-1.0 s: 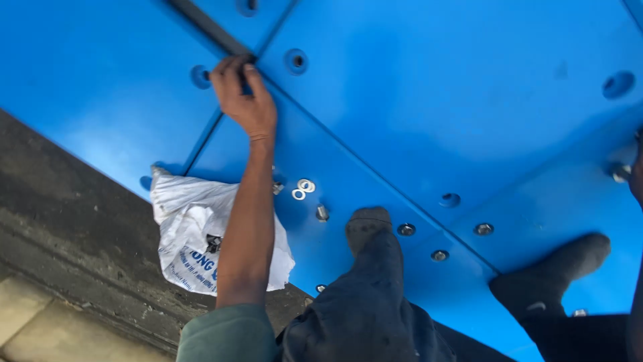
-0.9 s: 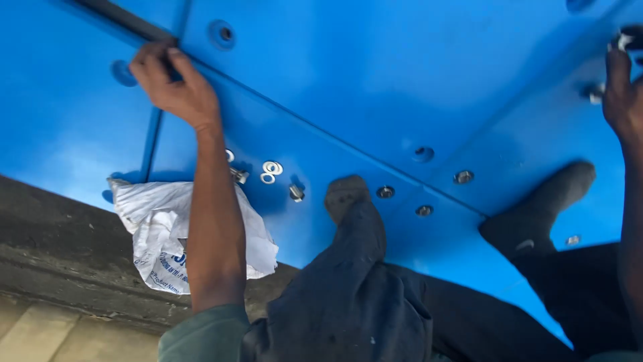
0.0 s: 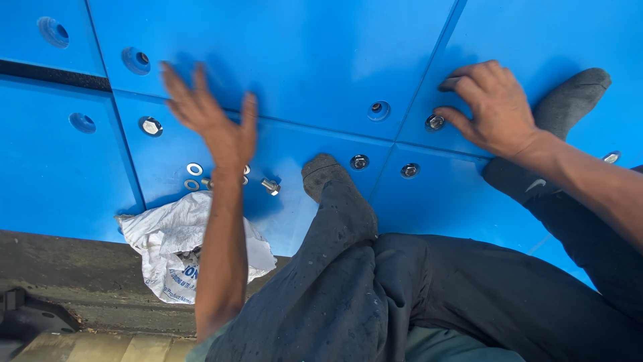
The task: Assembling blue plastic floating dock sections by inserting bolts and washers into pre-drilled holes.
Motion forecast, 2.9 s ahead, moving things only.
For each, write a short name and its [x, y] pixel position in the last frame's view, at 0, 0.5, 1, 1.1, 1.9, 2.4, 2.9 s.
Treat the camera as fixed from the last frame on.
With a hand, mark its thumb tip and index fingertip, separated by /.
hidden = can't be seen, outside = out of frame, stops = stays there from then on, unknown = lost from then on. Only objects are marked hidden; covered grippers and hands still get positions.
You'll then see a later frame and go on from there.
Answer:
large blue plastic dock panel: [269, 45] [274, 36] [253, 58] [253, 60] outside outside outside
left hand: [253, 92]/[198, 63] [362, 136]/[344, 80] [362, 135]/[341, 84] [361, 135]/[341, 84] [361, 136]/[372, 111] [376, 134]/[373, 122] [380, 126]/[380, 116]
right hand: [440, 116]/[448, 89] [399, 125]/[387, 88] [397, 119]/[388, 84] [396, 116]/[387, 82] [397, 100]/[395, 59] [377, 59]/outside [380, 71]/[390, 21]

